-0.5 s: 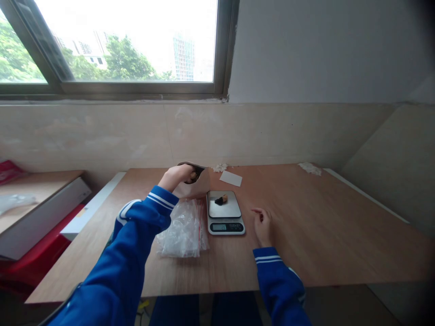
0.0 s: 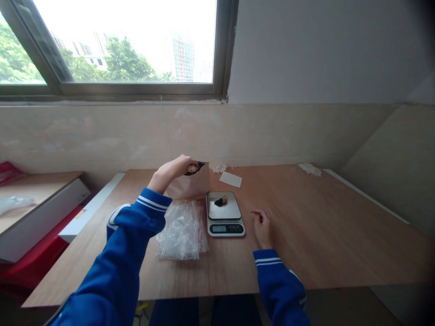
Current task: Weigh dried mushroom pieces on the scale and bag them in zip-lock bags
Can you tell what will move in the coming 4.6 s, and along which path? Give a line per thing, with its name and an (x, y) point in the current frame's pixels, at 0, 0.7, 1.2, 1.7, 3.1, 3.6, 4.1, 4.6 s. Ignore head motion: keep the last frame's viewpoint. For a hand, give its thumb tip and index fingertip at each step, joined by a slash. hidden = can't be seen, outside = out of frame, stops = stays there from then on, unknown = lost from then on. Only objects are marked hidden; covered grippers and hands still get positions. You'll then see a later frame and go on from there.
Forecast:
handful of dried mushroom pieces: (192, 168) (186, 155) (186, 154) (214, 176) (221, 205) (223, 207) stops
left hand: (190, 171)/(196, 173) (188, 156)/(193, 152) (193, 151)/(195, 150) (217, 172)/(219, 166) (218, 202)/(220, 202) (216, 196)/(215, 197) (212, 195)/(209, 195) (197, 199)/(203, 200)
right hand: (257, 215)/(251, 213) (257, 215)/(251, 213) (256, 216)/(250, 214) (250, 201)/(241, 196) (228, 209)/(226, 205) outside outside (246, 201)/(249, 201)

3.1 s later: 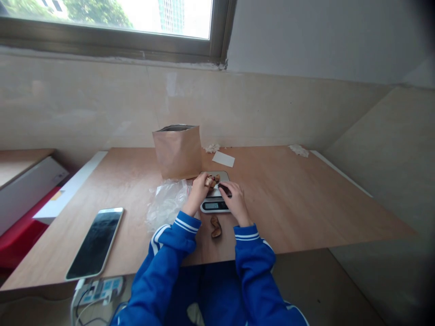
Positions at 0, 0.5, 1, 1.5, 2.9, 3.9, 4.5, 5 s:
small pale dried mushroom piece: hidden hidden hidden (238, 182) (223, 175) stops
left hand: (211, 181)/(213, 181) (209, 175)/(208, 177) (205, 174)/(202, 174) (189, 178)/(196, 179) (196, 182)/(196, 178) (205, 187)/(205, 182) (200, 185)/(204, 183) (180, 200)/(183, 198)
right hand: (221, 188)/(219, 184) outside/(182, 303) (199, 308)/(191, 292) (240, 180)/(242, 179) (238, 177)/(230, 179) (230, 180)/(226, 180) (237, 178)/(229, 179) (227, 182)/(225, 181)

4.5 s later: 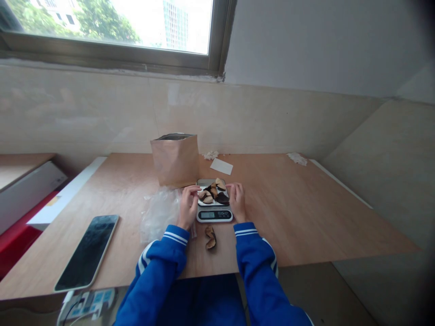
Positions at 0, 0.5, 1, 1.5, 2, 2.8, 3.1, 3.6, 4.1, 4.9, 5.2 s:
clear zip-lock bag with red strip: hidden (175, 215) (175, 217) (184, 204) (186, 195) (189, 193) (183, 191) (181, 193) (181, 193) (182, 196) (179, 198)
handful of dried mushroom pieces: (213, 193) (213, 193) (213, 193) (213, 193) (214, 192) (192, 189) (199, 190) (206, 191) (207, 186) (185, 187) (175, 191)
left hand: (197, 193)/(200, 191) (176, 208)/(179, 206) (175, 214)/(174, 218) (166, 205)/(163, 208) (173, 188)/(170, 192) (180, 188)/(177, 191) (175, 185)/(171, 190) (170, 185)/(165, 191) (171, 187)/(166, 192) (177, 189)/(172, 195) (168, 190)/(162, 196)
right hand: (233, 186)/(226, 187) (224, 191)/(222, 189) (233, 191)/(229, 190) (204, 206)/(205, 203) (213, 197)/(211, 190) (198, 175)/(190, 173) (186, 195)/(185, 194) (201, 198)/(204, 184) (204, 187)/(206, 184) (183, 180)/(188, 178) (216, 185)/(214, 179)

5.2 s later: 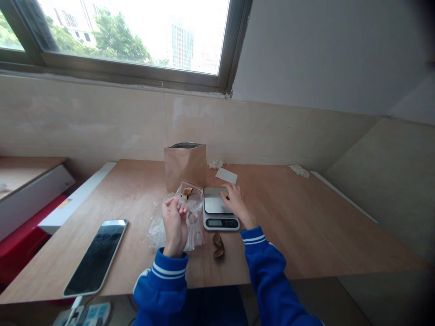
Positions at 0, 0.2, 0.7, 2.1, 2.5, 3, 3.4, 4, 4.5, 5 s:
clear zip-lock bag with red strip: (190, 204) (192, 201) (194, 202) (202, 217) (201, 215) (206, 208) (207, 200) (206, 200) (203, 200) (202, 199)
handful of dried mushroom pieces: (189, 196) (192, 198) (195, 200) (203, 221) (200, 219) (206, 211) (207, 204) (207, 203) (204, 203) (203, 203)
small pale dried mushroom piece: (225, 193) (225, 195) (202, 193) hidden hidden hidden hidden hidden hidden hidden
left hand: (180, 195)/(174, 201) (181, 195)/(176, 201) (186, 197)/(179, 202) (194, 206)/(193, 205) (191, 202)/(191, 202) (187, 190)/(191, 197) (189, 187)/(191, 193) (186, 189)/(190, 194) (183, 189)/(187, 193) (181, 188)/(185, 192)
right hand: (223, 193)/(220, 187) (226, 197)/(223, 194) (202, 186)/(205, 196) (218, 204)/(207, 202) (219, 202)/(219, 210) (226, 191)/(221, 194) (224, 184)/(221, 187) (224, 185)/(220, 189) (219, 184)/(219, 189) (218, 184)/(216, 188)

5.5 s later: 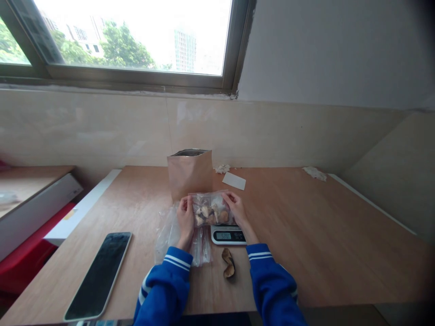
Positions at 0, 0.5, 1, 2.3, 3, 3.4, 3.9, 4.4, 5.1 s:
clear zip-lock bag with red strip: (211, 210) (212, 210) (213, 209) (211, 212) (211, 212) (212, 212) (212, 212) (211, 216) (212, 230)
handful of dried mushroom pieces: (211, 215) (212, 214) (213, 214) (213, 215) (211, 215) (213, 216) (213, 216) (211, 222) (212, 235)
left hand: (190, 198)/(194, 200) (192, 199)/(193, 201) (195, 199)/(196, 202) (200, 199)/(201, 201) (202, 200)/(202, 201) (204, 200)/(205, 201) (207, 199)/(208, 200) (203, 203)/(204, 206) (194, 208)/(199, 215)
right hand: (223, 193)/(222, 196) (224, 194)/(222, 196) (226, 193)/(223, 195) (219, 197)/(218, 197) (215, 200)/(214, 200) (216, 200)/(215, 200) (217, 198)/(216, 198) (209, 201)/(207, 206) (223, 212)/(224, 217)

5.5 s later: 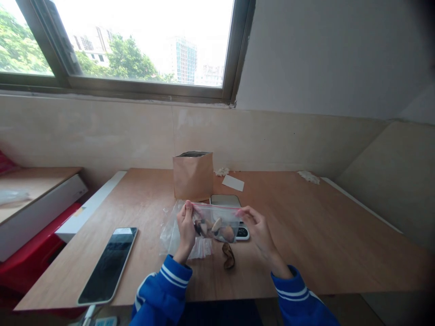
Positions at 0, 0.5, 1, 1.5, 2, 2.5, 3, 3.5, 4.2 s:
brown kraft paper pouch: (193, 177) (193, 177) (191, 175) (191, 175) (191, 175) (192, 176) (196, 186) (201, 200) (201, 203)
clear zip-lock bag with red strip: (215, 223) (267, 218) (269, 222) (268, 209) (268, 209) (269, 207) (272, 203) stops
handful of dried mushroom pieces: (215, 228) (267, 221) (270, 223) (269, 210) (269, 210) (270, 207) (273, 204) stops
curled brown dried mushroom piece: (228, 256) (228, 256) (228, 256) (228, 258) (230, 209) (228, 201) stops
left hand: (189, 201)/(196, 214) (177, 195)/(172, 189) (191, 196)/(176, 184) (189, 196)/(179, 191) stops
right hand: (237, 213)/(233, 217) (277, 207)/(278, 212) (261, 219)/(267, 213) (228, 251)/(223, 248) (225, 217)/(222, 209) (263, 209)/(264, 202) (216, 201)/(206, 192) (209, 213)/(201, 210) (197, 214)/(192, 203)

